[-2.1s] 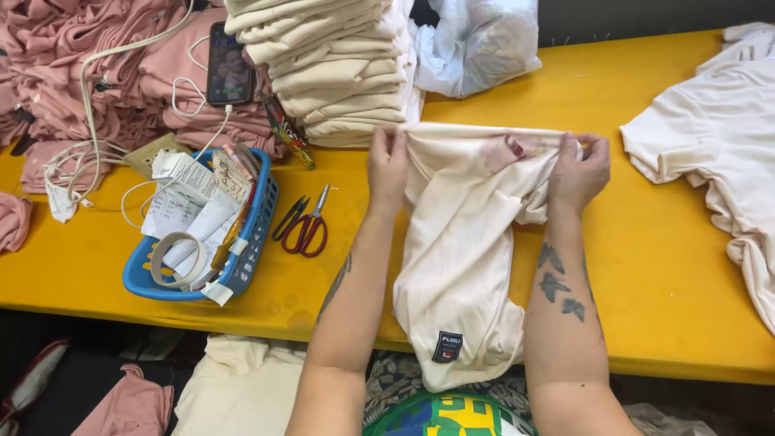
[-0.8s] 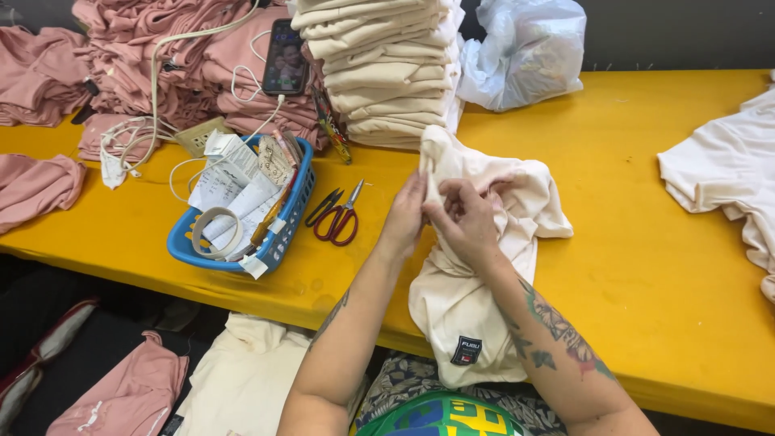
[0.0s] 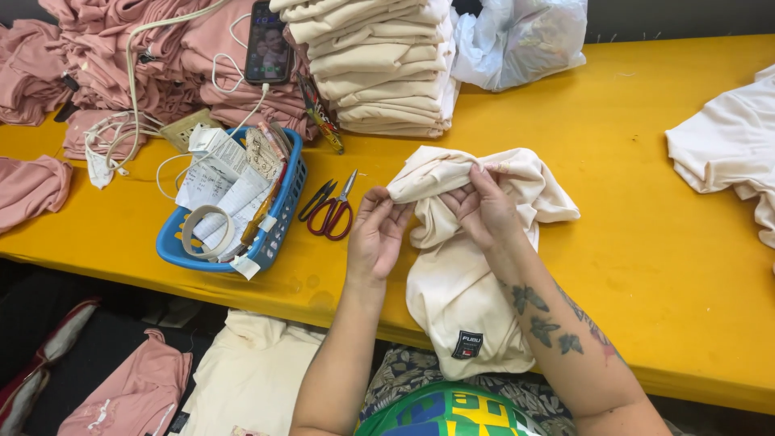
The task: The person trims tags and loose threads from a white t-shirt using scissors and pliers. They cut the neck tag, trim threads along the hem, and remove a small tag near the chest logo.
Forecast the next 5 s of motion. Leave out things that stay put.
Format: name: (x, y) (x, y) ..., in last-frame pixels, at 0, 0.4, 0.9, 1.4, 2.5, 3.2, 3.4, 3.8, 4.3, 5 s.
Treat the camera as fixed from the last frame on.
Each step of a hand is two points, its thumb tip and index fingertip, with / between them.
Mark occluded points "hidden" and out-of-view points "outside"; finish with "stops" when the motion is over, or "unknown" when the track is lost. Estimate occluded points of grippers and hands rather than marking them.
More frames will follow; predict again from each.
cream t-shirt with black label: (470, 248) (470, 251) (475, 254) (458, 245) (483, 243) (477, 251) (477, 242) stops
left hand: (390, 199)/(384, 188) (402, 204)/(402, 187) (320, 194)/(313, 179) (456, 376)/(473, 370) (480, 186)/(466, 138) (447, 204)/(448, 188) (417, 213)/(427, 211) (430, 383)/(454, 371) (445, 145)/(448, 133) (458, 166)/(464, 160)
right hand: (474, 164)/(468, 161) (471, 167)/(468, 158) (445, 183)/(449, 175) (439, 186)/(438, 176) (505, 165)/(493, 155) (493, 159)/(479, 155) (488, 177)/(476, 151) (463, 162)/(459, 161) (467, 158)/(460, 147) (474, 160)/(465, 152)

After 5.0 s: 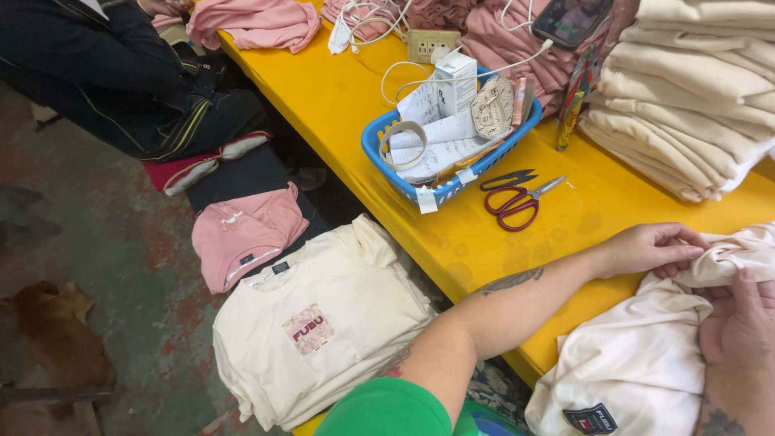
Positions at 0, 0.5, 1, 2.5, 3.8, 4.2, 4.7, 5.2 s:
cream t-shirt with black label: (660, 339) (665, 339) (659, 336) (673, 335) (664, 322) (687, 336) (682, 338) (661, 316)
red-handled scissors: (522, 202) (522, 202) (522, 202) (522, 202) (522, 202) (522, 202) (543, 201) (553, 209)
left hand: (699, 252)/(709, 249) (699, 254)/(709, 251) (694, 254)/(705, 251) (689, 242)/(698, 237) (676, 262)/(683, 249) (560, 164)/(567, 160) (547, 206)/(528, 208) (548, 216)/(533, 214)
right hand: (745, 265)/(731, 246) (748, 271)/(729, 252) (743, 270)/(725, 252) (740, 259)/(733, 247) (728, 258)/(731, 257) (724, 255)/(726, 248) (722, 254)/(727, 257) (744, 256)/(751, 241)

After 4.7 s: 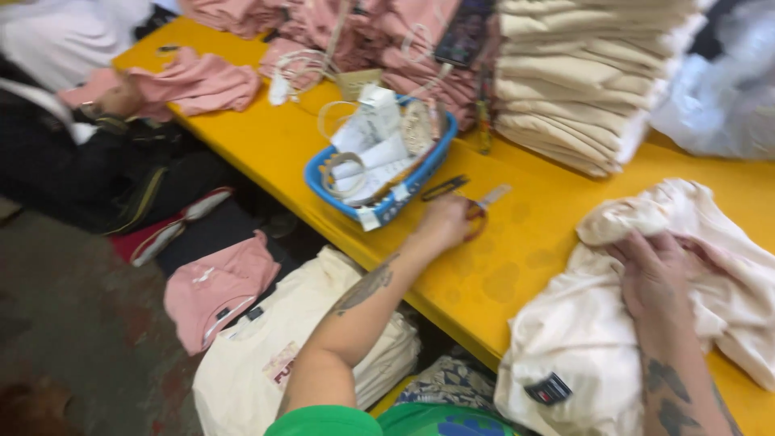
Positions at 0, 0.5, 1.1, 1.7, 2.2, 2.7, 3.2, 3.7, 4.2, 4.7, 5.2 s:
cream t-shirt with black label: (618, 309) (596, 293) (613, 306) (618, 314) (620, 314) (617, 313) stops
red-handled scissors: (480, 210) (490, 215) (552, 228) (557, 234) (557, 234) (557, 233) (561, 238) (547, 229) (545, 231) (543, 223) (542, 223)
left hand: (483, 214)/(468, 218) (484, 223)/(472, 223) (537, 247)/(559, 217) (534, 247)/(555, 221) (534, 248)/(551, 224) (533, 246)/(553, 221) (542, 250)/(554, 227) (524, 238)/(545, 215) (524, 238)/(546, 212) (523, 230)/(542, 209) (522, 235)/(537, 211)
right hand: (629, 228)/(635, 229) (645, 226)/(648, 212) (634, 225)/(642, 232) (631, 227)/(628, 225) (631, 228)/(627, 225) (621, 227)/(616, 224) (620, 227)/(615, 225) (641, 226)/(635, 219) (632, 229)/(630, 221) stops

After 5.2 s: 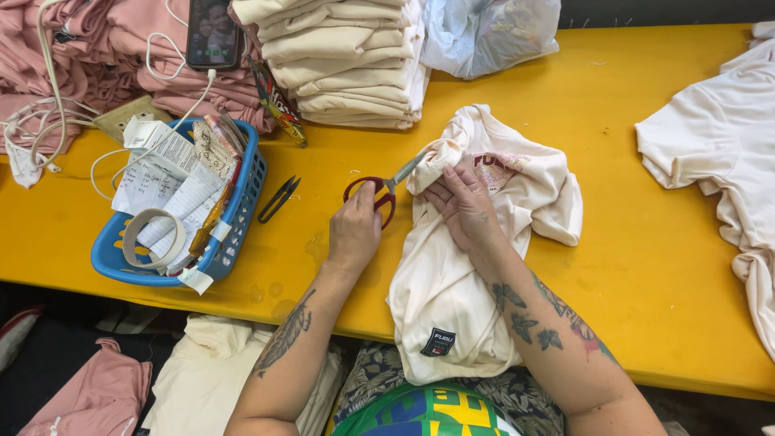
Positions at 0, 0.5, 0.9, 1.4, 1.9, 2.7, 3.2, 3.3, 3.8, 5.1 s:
cream t-shirt with black label: (464, 246) (464, 247) (465, 249) (465, 251) (467, 249) (473, 230) (470, 225) (467, 225) (462, 231) (458, 231)
red-handled scissors: (385, 189) (344, 182) (326, 197) stops
left hand: (371, 210)/(372, 183) (352, 192)/(340, 177) (392, 177)/(393, 165) (374, 165)/(376, 162) (367, 173)/(368, 170) (387, 167)/(391, 168) (383, 168)/(388, 169) (383, 170)/(387, 168) (383, 175)/(387, 170) (391, 178)/(397, 178)
right hand: (445, 166)/(438, 165) (438, 175)/(434, 172) (431, 183)/(422, 179) (441, 176)/(431, 178) (441, 176)/(434, 176) (316, 331)/(289, 295) (314, 329)/(285, 298) (312, 329)/(285, 302) (316, 325)/(287, 294) (334, 304)/(304, 295)

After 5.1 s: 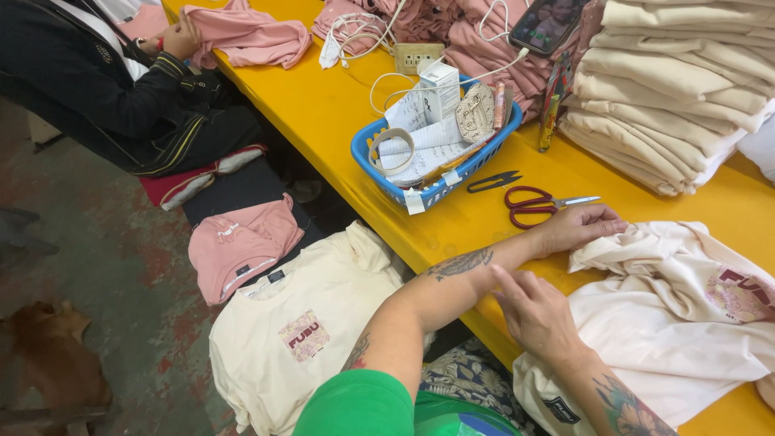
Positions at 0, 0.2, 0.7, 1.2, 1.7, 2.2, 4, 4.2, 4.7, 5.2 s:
cream t-shirt with black label: (660, 321) (660, 324) (657, 321) (657, 322) (660, 324) (662, 323) (740, 317) (675, 343) (672, 352) (676, 353)
left hand: (624, 226)/(625, 230) (624, 226)/(626, 230) (624, 225)/(625, 229) (625, 225)/(627, 229) (625, 227)/(626, 230) (625, 228)/(627, 229) (738, 179)/(757, 161) (624, 189)/(650, 165) (629, 320)/(641, 318) (593, 340)/(602, 332)
right hand: (502, 294)/(490, 269) (525, 292)/(501, 267) (534, 277)/(531, 247) (524, 274)/(521, 255) (519, 276)/(516, 268) (519, 277)/(515, 268) outside (706, 402)/(734, 352) (731, 418)/outside outside

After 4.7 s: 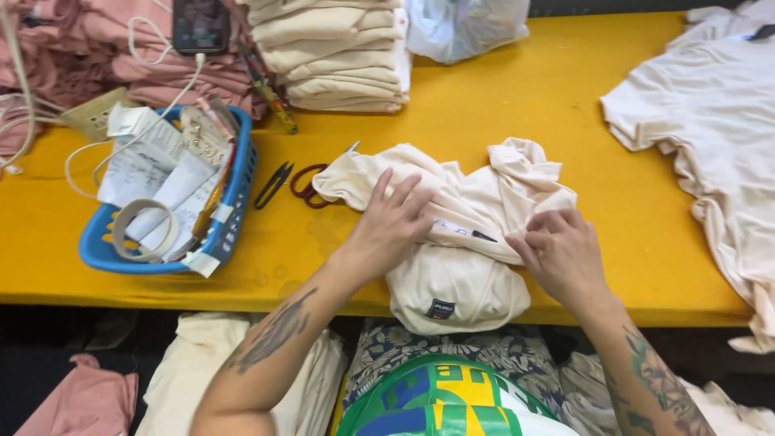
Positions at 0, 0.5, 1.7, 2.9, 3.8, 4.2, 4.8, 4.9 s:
cream t-shirt with black label: (458, 230) (459, 229) (451, 237) (453, 232) (447, 234) (441, 233) (456, 235) (455, 235)
black thread snips: (274, 185) (274, 185) (274, 185) (274, 185) (274, 185) (283, 181) (454, 272) (437, 282)
left hand: (421, 231)/(424, 225) (413, 264)/(413, 253) (306, 203)/(337, 179) (468, 274)/(471, 267) (321, 170)/(328, 173) (282, 202)/(272, 183) (442, 280)/(430, 276) (454, 300)/(426, 283)
right hand: (509, 242)/(529, 255) (529, 263)/(554, 283) (575, 186)/(556, 226) (479, 259)/(470, 267) (484, 279)/(477, 235) (482, 261)/(490, 210) (479, 262)/(476, 215) (478, 264)/(476, 218)

